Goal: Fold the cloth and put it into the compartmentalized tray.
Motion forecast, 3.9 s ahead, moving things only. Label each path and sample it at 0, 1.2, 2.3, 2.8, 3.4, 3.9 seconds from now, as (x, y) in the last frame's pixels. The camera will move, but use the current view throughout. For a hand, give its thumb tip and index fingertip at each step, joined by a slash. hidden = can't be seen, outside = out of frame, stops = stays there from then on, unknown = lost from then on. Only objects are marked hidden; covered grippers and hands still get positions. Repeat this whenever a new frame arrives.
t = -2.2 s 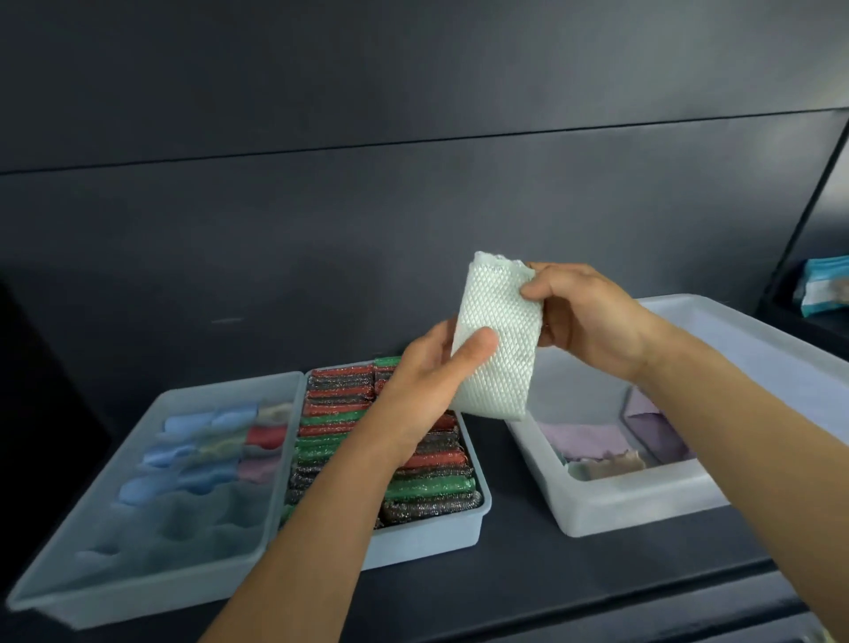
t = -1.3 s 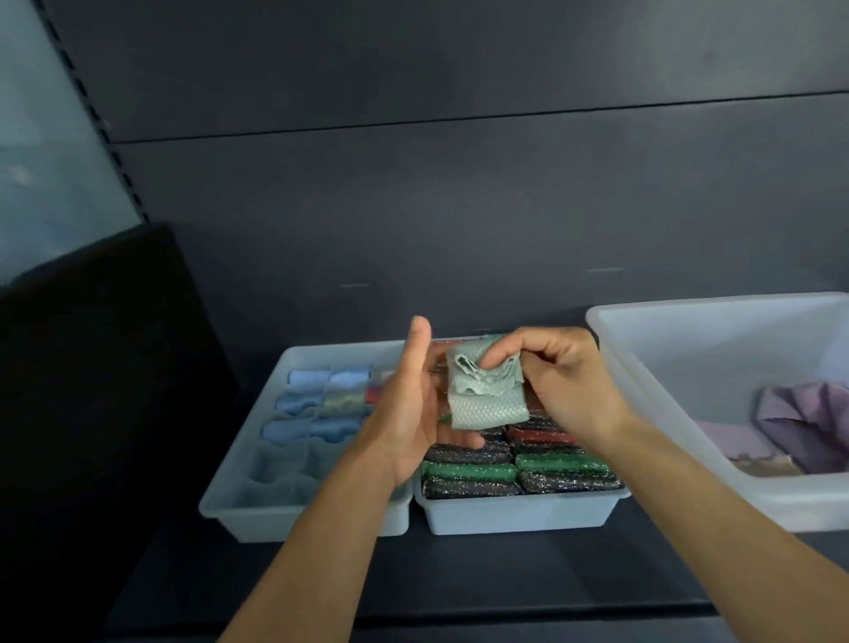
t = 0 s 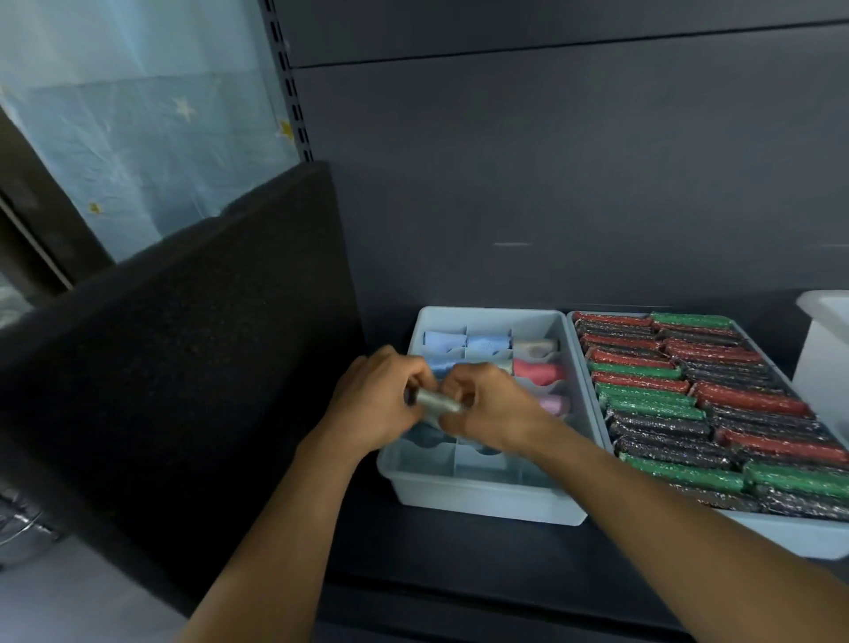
pale green cloth: (435, 400) (433, 430) stops
mauve cloth: outside outside outside outside (715, 446) (615, 405)
left hand: (424, 403)/(436, 387) outside outside outside (704, 358)/(718, 389) (592, 392)/(615, 371)
right hand: (439, 421)/(444, 404) outside outside outside (740, 389)/(738, 412) (619, 404)/(597, 384)

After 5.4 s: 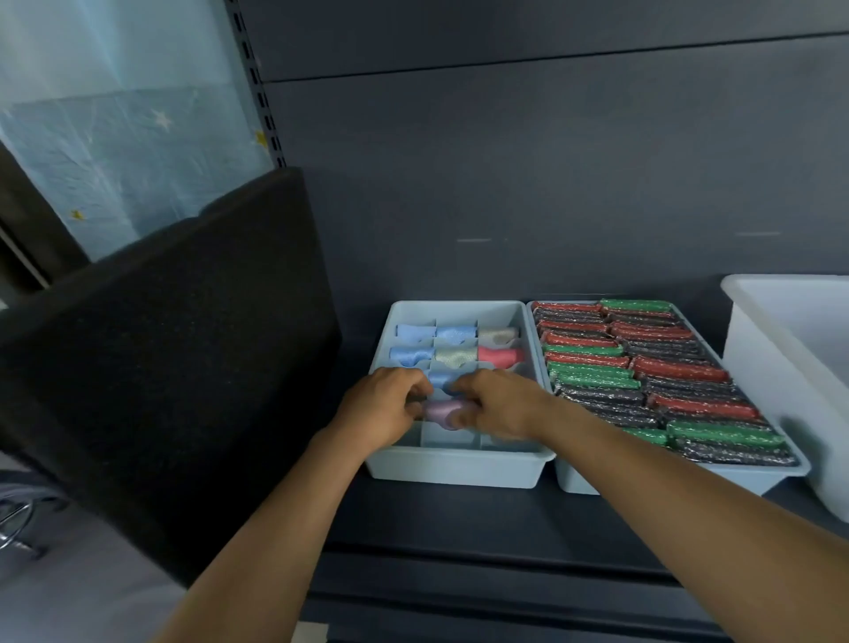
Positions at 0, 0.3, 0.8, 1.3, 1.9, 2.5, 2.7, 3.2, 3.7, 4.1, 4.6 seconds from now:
pale green cloth: outside outside outside outside outside (711, 334) (673, 337) (603, 369) (555, 356) (523, 368) (499, 404)
left hand: (421, 405)/(432, 394) (569, 382)/(582, 373) outside outside outside/(848, 314) (701, 289)/(714, 321) (651, 305)/(663, 325) (595, 352)/(611, 359) (539, 353)/(545, 337) (512, 373)/(517, 356) (486, 416)/(492, 393)
right hand: (451, 416)/(448, 402) (576, 372)/(562, 353) outside outside outside (700, 311)/(677, 330) (684, 316)/(657, 315) (641, 336)/(604, 324) (566, 357)/(549, 340) (537, 356)/(530, 359) (508, 406)/(495, 390)

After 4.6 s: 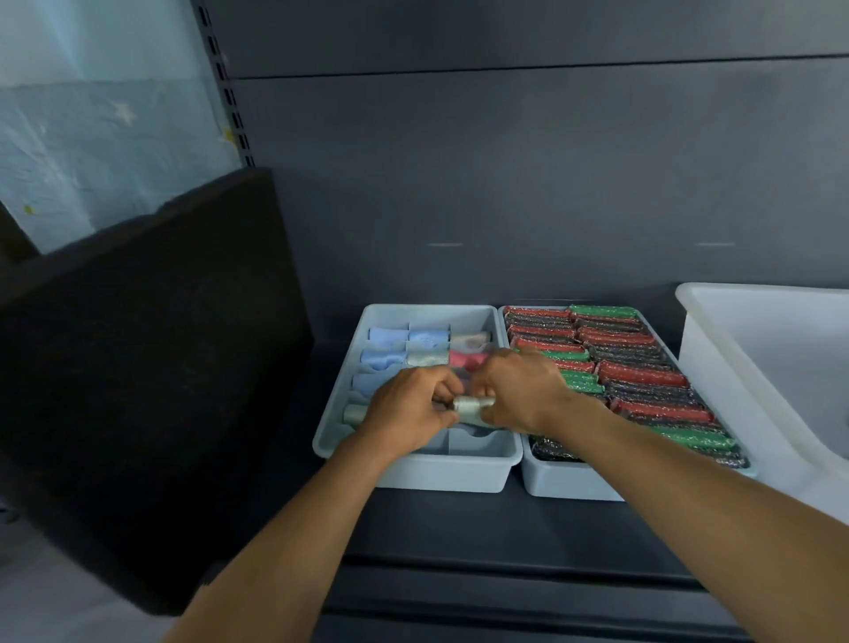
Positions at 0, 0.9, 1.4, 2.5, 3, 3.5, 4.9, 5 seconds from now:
beige cloth: outside outside outside (695, 327) (594, 359) (576, 350) (574, 367) (567, 367)
left hand: (459, 420)/(465, 397) (630, 373)/(630, 350) (803, 403)/(805, 379) (699, 332)/(669, 347) (596, 325)/(577, 297) (566, 322)/(547, 324) (529, 318)/(567, 310) (523, 294)/(571, 329)
right hand: (480, 410)/(468, 394) (629, 365)/(611, 358) outside (710, 307)/(711, 320) (645, 290)/(621, 322) (572, 346)/(570, 317) (576, 341)/(597, 342) (579, 340)/(596, 350)

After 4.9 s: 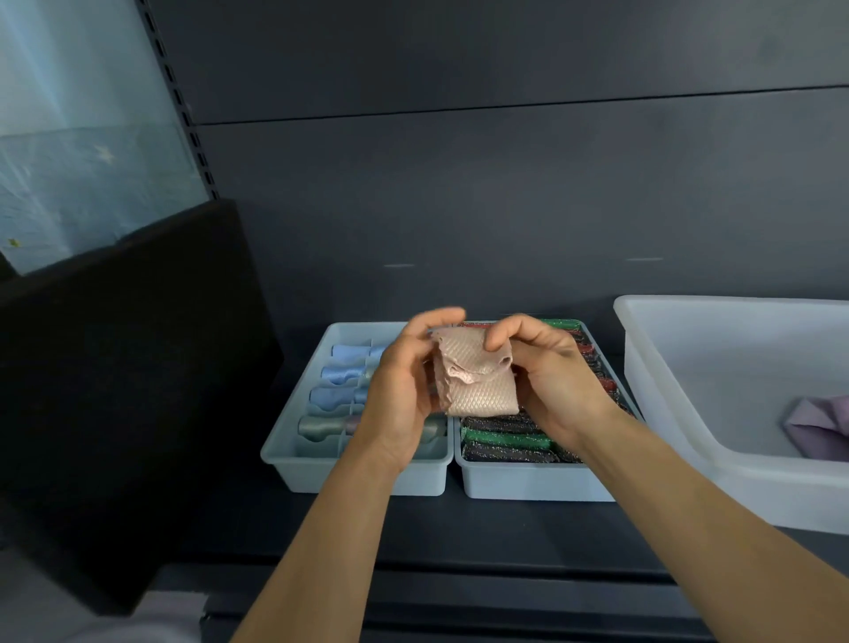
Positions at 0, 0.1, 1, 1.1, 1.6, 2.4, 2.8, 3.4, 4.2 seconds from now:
beige cloth: (475, 371) (471, 372) (389, 368) (375, 372) (316, 417) (291, 450) (312, 452) stops
pink cloth: (837, 415) (837, 415) (837, 415) (837, 415) (837, 415) (837, 415) (837, 415) (837, 415) (820, 362)
left hand: (437, 329)/(471, 322) (427, 308)/(481, 338) (366, 351)/(388, 360) (367, 354)/(378, 367) (308, 428)/(311, 408) (281, 424)/(304, 412) (317, 412)/(332, 389) (702, 370)/(673, 325) (736, 360)/(695, 309)
right hand: (483, 350)/(489, 348) (489, 349)/(490, 355) (422, 339)/(388, 359) (391, 363)/(377, 360) (325, 433)/(335, 423) (306, 447)/(306, 446) (358, 413)/(345, 403) (761, 377)/(758, 378) outside/(817, 322)

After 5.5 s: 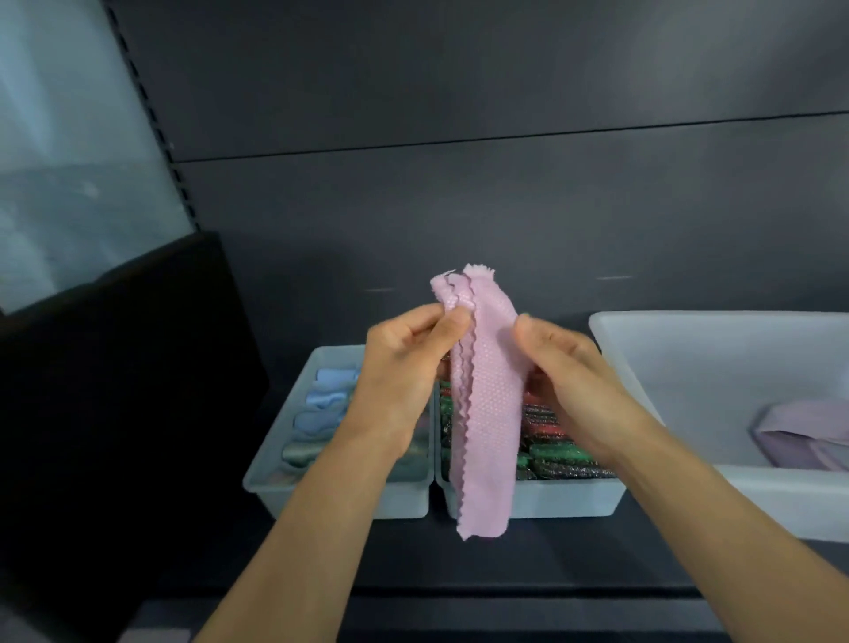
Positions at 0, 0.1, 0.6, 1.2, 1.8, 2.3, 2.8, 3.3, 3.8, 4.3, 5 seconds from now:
pink cloth: (483, 398) (477, 395) (478, 389) (486, 379) (481, 414) (471, 386) (463, 403) (426, 382) (356, 412) (341, 467) (348, 478)
left hand: (467, 313)/(482, 319) (465, 312)/(485, 312) (470, 284)/(467, 319) (471, 368)/(508, 385) (472, 384)/(490, 392) (457, 350)/(469, 359) (456, 371)/(479, 398) (407, 376)/(413, 361) (337, 405)/(340, 407) (324, 475)/(329, 455) (313, 452)/(329, 449)
right hand: (508, 322)/(479, 344) (505, 311)/(478, 326) (471, 338)/(479, 303) (480, 329)/(484, 319) (510, 406)/(466, 396) (478, 356)/(461, 348) (501, 385)/(457, 391) (437, 382)/(420, 359) (373, 411)/(353, 401) (351, 481)/(351, 464) (363, 469)/(345, 468)

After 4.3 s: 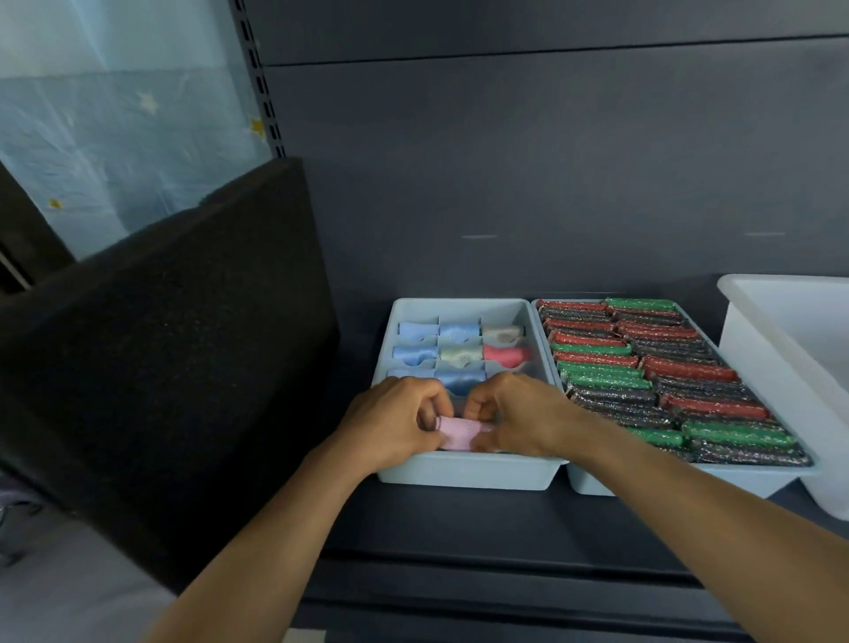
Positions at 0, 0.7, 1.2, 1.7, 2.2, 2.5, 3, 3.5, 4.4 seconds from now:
lilac cloth: outside outside outside outside outside outside (767, 337) (722, 341) (835, 276)
left hand: (444, 440)/(448, 419) (426, 413)/(443, 412) (779, 394)/(783, 376) outside/(838, 366) outside outside (640, 323)/(624, 317) (601, 309)/(586, 301) (741, 325)/(674, 265)
right hand: (472, 448)/(471, 429) (488, 436)/(463, 433) (817, 347)/(805, 343) outside outside outside (771, 336)/(798, 350) (708, 319)/(719, 312) (734, 276)/(702, 259)

